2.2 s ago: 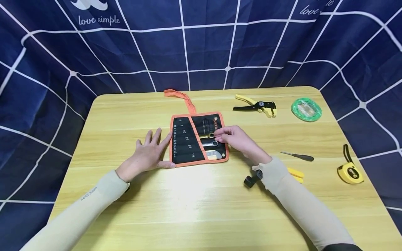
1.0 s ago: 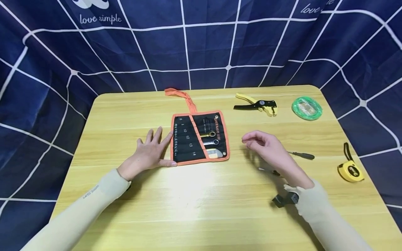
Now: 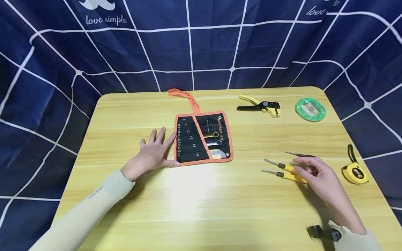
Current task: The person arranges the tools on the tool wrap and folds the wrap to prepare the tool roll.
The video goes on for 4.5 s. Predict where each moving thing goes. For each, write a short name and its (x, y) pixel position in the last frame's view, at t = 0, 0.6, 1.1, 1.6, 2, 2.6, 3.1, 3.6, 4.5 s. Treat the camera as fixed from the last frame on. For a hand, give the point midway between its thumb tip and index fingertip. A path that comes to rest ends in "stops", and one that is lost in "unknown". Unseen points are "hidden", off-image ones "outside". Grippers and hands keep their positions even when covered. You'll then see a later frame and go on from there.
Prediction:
yellow-handled screwdriver: (285, 167) (287, 167) (284, 164) (277, 152) (271, 140) (249, 129) (231, 126) (223, 127) (211, 129)
right hand: (301, 165) (307, 173) (305, 170) (300, 157) (295, 144) (272, 129) (254, 124) (244, 125) (229, 125)

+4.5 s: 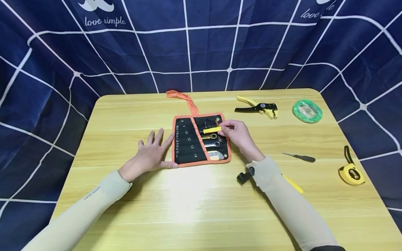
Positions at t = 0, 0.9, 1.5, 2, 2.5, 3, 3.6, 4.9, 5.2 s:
yellow-handled screwdriver: (291, 183) (291, 183) (291, 183) (291, 183) (291, 183) (291, 183) (291, 183) (285, 178) (288, 177)
right hand: (226, 127) (220, 126) (216, 126) (216, 126) (230, 125) (255, 137) (280, 156) (298, 187) (301, 185)

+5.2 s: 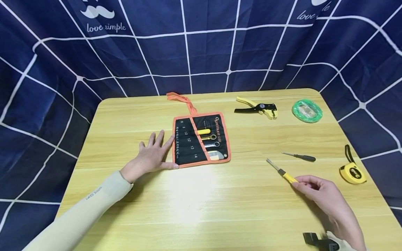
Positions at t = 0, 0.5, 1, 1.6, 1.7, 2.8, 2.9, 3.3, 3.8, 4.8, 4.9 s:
yellow-handled screwdriver: (286, 176) (287, 168) (282, 154) (264, 132) (260, 131) (225, 122) (223, 123) (215, 123) (208, 123) (203, 125) (202, 125)
right hand: (301, 185) (301, 177) (298, 158) (285, 134) (281, 133) (245, 119) (242, 118) (234, 118) (224, 120) (218, 123) (217, 123)

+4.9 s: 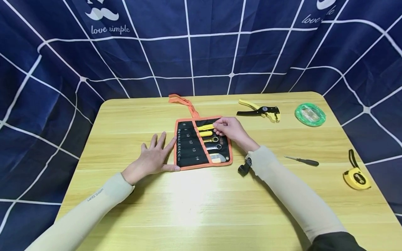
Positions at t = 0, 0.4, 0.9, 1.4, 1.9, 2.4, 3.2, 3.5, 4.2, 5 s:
right hand: (219, 125) (220, 126) (218, 128) (217, 128) (215, 127) (217, 124) (237, 120) (252, 120) (284, 131) (318, 151)

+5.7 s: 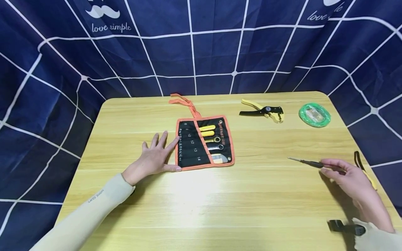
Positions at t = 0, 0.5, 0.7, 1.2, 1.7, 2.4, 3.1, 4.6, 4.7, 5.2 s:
small black screwdriver: (308, 163) (307, 163) (308, 161) (308, 150) (287, 141) (258, 127) (231, 115) (204, 124) (204, 124) (201, 124)
right hand: (328, 168) (324, 170) (325, 168) (329, 154) (307, 142) (274, 125) (247, 114) (217, 121) (217, 121) (211, 121)

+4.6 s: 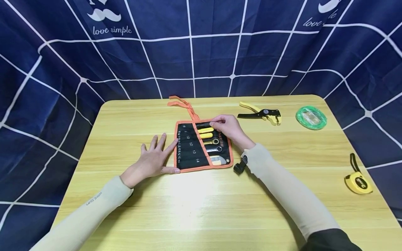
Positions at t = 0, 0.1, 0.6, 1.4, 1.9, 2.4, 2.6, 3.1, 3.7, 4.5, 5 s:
right hand: (216, 123) (216, 123) (210, 123) (224, 133) (231, 157) (234, 164) (234, 164) (231, 151) (228, 148) (222, 154) (222, 149)

